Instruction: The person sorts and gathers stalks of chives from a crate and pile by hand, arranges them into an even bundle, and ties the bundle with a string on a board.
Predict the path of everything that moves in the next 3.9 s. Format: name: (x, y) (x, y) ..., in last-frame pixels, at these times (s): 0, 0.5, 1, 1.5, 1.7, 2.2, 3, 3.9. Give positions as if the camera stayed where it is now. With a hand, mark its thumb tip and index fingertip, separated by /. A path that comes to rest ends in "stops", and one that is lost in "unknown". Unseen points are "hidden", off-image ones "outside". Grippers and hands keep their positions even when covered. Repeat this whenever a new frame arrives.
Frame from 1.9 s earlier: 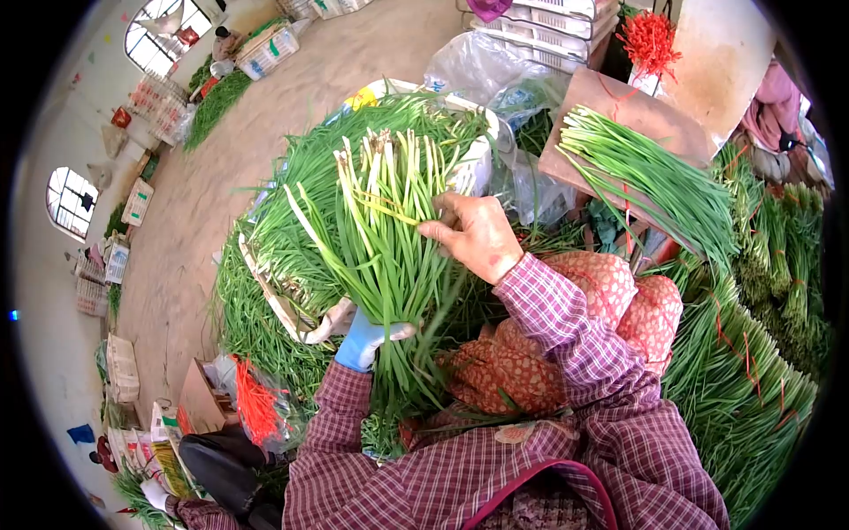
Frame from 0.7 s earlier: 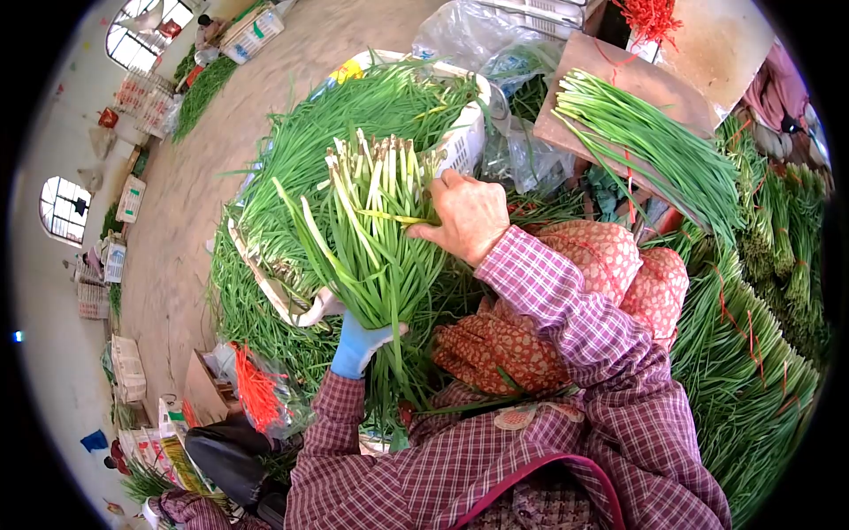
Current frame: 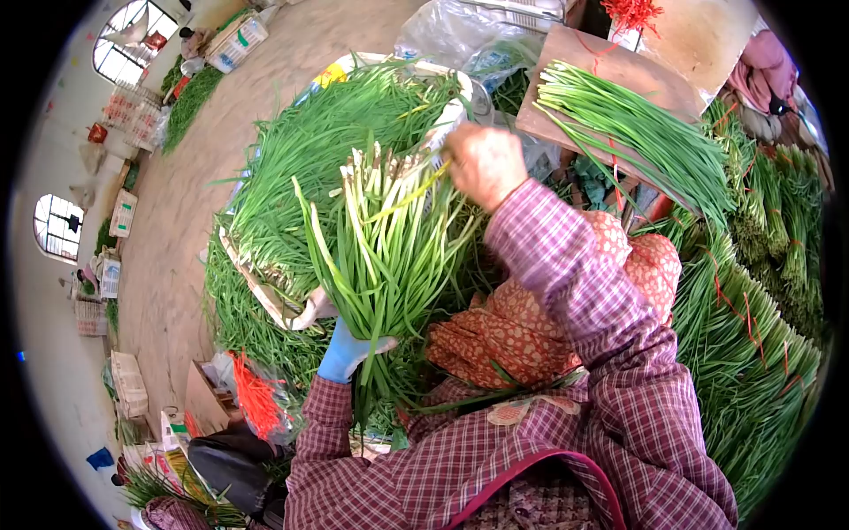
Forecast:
large bunch of chives: (379, 262) (374, 267) (386, 272) (358, 277) (349, 272) (356, 290) (372, 301) (404, 315)
left hand: (397, 343)/(383, 300) (392, 343)/(375, 303) (394, 351)/(379, 307) (355, 361)/(369, 344) (348, 360)/(364, 342) (343, 374)/(358, 346) (344, 387)/(362, 345) (384, 406)/(402, 356)
right hand: (447, 151)/(457, 154) (405, 219)/(416, 195) (454, 134)/(462, 135) (459, 213)/(463, 164) (446, 253)/(432, 204) (484, 169)/(475, 179) (473, 135)/(458, 148) (449, 295)/(418, 256)

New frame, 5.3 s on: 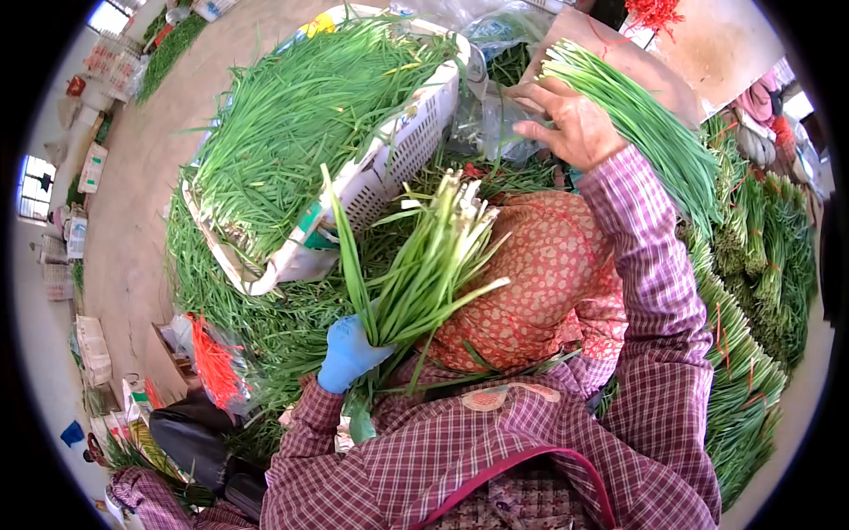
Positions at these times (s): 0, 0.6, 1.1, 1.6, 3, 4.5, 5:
large bunch of chives: (418, 278) (460, 300) (463, 306) (465, 309) (474, 308) (469, 308) (458, 313)
left hand: (396, 344)/(381, 301) (427, 364)/(416, 310) (424, 361)/(423, 309) (421, 366)/(425, 310) (424, 366)/(426, 311) (424, 365)/(422, 310) (429, 355)/(420, 306)
right hand: (516, 122)/(516, 95) (475, 217)/(485, 204) (470, 243)/(492, 219) (485, 162)/(492, 127) (532, 122)/(553, 105) (535, 76)/(531, 63) (494, 277)/(483, 268)

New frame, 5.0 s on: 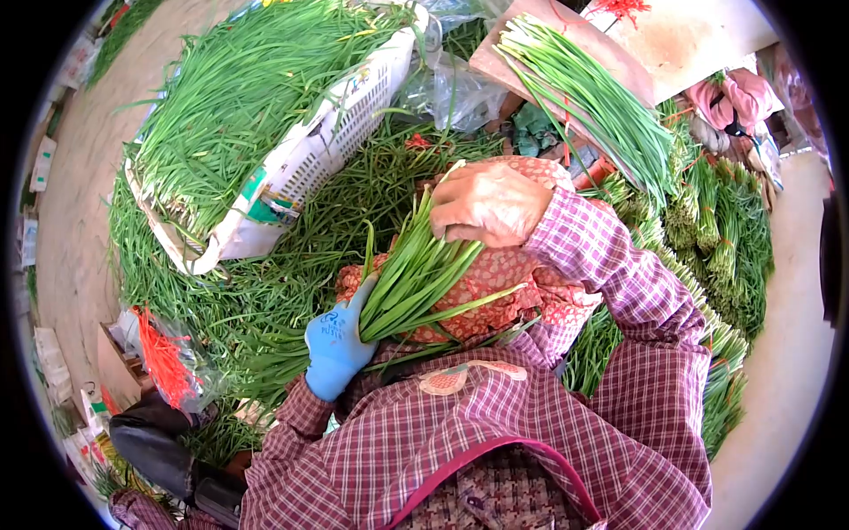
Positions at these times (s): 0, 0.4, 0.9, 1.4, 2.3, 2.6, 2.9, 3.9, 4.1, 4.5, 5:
large bunch of chives: (411, 281) (387, 254) (315, 234) (318, 227) (351, 244) (354, 240) (340, 246) (337, 244) (339, 245) (337, 243) (334, 239)
single chive stalk: hidden hidden hidden hidden hidden hidden (487, 55) (506, 32) (514, 47) (531, 80) (531, 80)
left hand: (383, 328)/(371, 274) (360, 332)/(352, 278) (307, 325)/(301, 268) (310, 320)/(307, 279) (364, 337)/(356, 282) (354, 336)/(350, 292) (332, 353)/(332, 303) (329, 352)/(336, 304) (329, 348)/(337, 305) stops
right hand: (451, 237)/(440, 227) (424, 122)/(428, 115) (494, 92)/(493, 74) (449, 104)/(454, 74) (381, 174)/(397, 161) (409, 87)/(424, 88) outside (494, 68)/(510, 46) (463, 123)/(463, 105) (418, 210)/(424, 187) (414, 195)/(420, 177)

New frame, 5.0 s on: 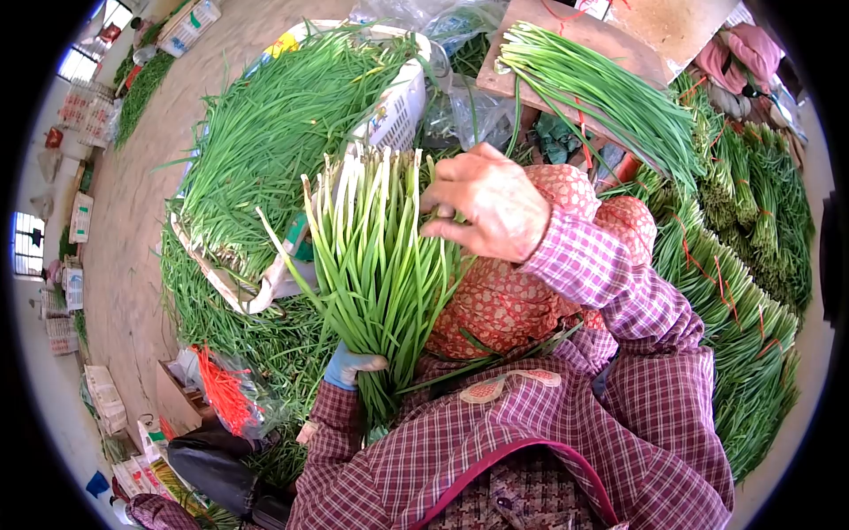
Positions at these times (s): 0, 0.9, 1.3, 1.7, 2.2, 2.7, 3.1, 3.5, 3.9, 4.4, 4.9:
large bunch of chives: (374, 272) (374, 273) (391, 273) (412, 280) (425, 282) (389, 268) (364, 232) (476, 177) (511, 190) (553, 206) (559, 217)
left hand: (379, 365)/(385, 329) (373, 355)/(372, 323) (411, 369)/(397, 312) (439, 370)/(427, 314) (434, 375)/(426, 326) (400, 364)/(408, 332) (387, 312)/(408, 301) (539, 266)/(536, 239) (577, 300)/(568, 283) (589, 331)/(590, 290) (365, 295)/(391, 304)
right hand: (432, 227)/(435, 210) (471, 119)/(478, 82) (409, 201)/(411, 160) (386, 179)/(392, 154) (459, 80)/(455, 90) (493, 79)/(506, 54) (442, 238)/(430, 215) (528, 110)/(440, 129) (559, 129)/(477, 143) (586, 201)/(524, 207) (587, 213)/(533, 216)

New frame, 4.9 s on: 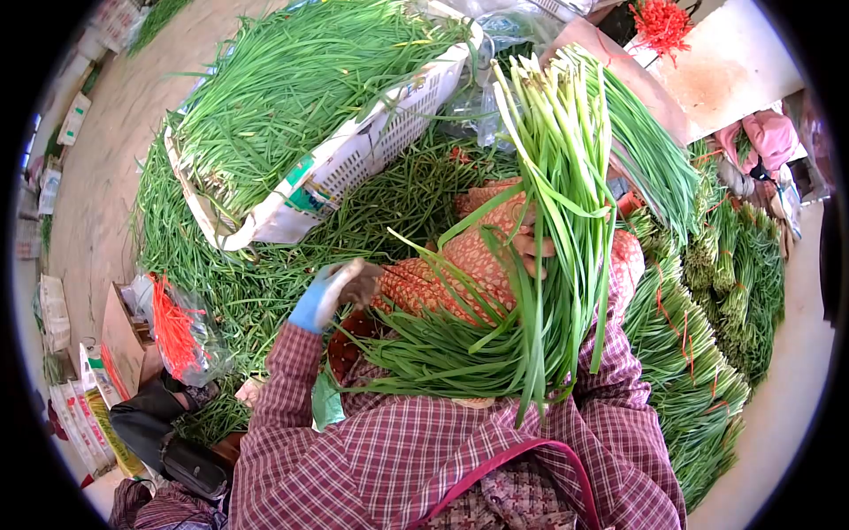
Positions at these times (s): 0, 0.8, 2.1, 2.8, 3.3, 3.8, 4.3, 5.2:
large bunch of chives: (564, 232) (574, 232) (453, 188) (403, 216) (456, 220) (466, 206) (467, 177) (342, 157)
left hand: (358, 257)/(378, 275) (412, 200)/(427, 218) (310, 95)/(353, 76) (283, 125)/(349, 66) (389, 103)/(414, 91) (397, 79)/(417, 58) (241, 42)/(265, 26) (236, 12)/outside
right hand: (592, 236)/(538, 224) (587, 236)/(540, 225) (479, 171)/(440, 174) (425, 231)/(426, 148) (388, 95)/(390, 54) (422, 41)/(417, 26) outside (320, 48)/(339, 14)

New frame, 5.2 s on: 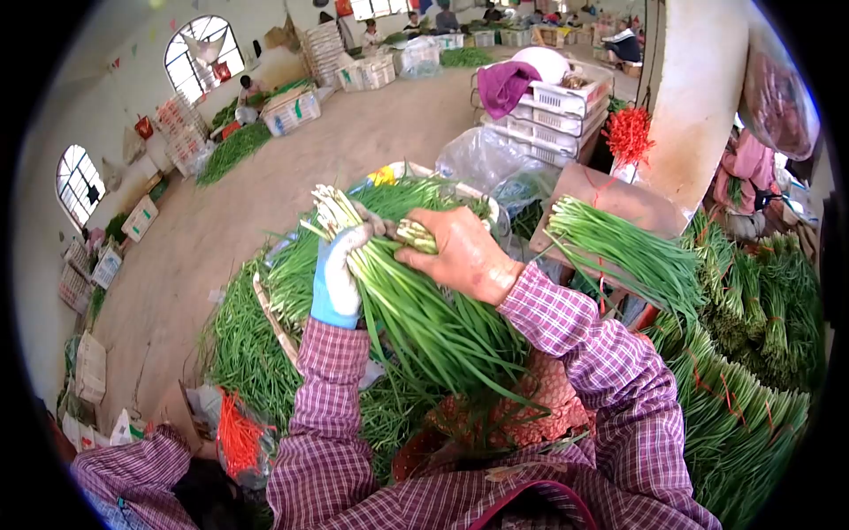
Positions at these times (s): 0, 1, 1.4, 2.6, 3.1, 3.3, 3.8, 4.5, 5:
large bunch of chives: (418, 307) (432, 293) (463, 326) (496, 356) (414, 234) (406, 238) (541, 354) (531, 356) (529, 355)
left hand: (362, 229)/(363, 212) (386, 230)/(397, 200) (416, 257)/(431, 232) (488, 283)/(503, 261) (372, 136)/(387, 129) (386, 136)/(378, 120) (625, 416)/(633, 410) (607, 444)/(615, 431) (606, 445)/(613, 433)
right hand: (404, 253)/(409, 234) (387, 194)/(396, 186) (392, 236)/(416, 168) (424, 275)/(440, 256) (442, 296)/(464, 215) (506, 338)/(508, 292) (652, 305)/(655, 279) (587, 321)/(587, 315) (558, 306)/(563, 302)

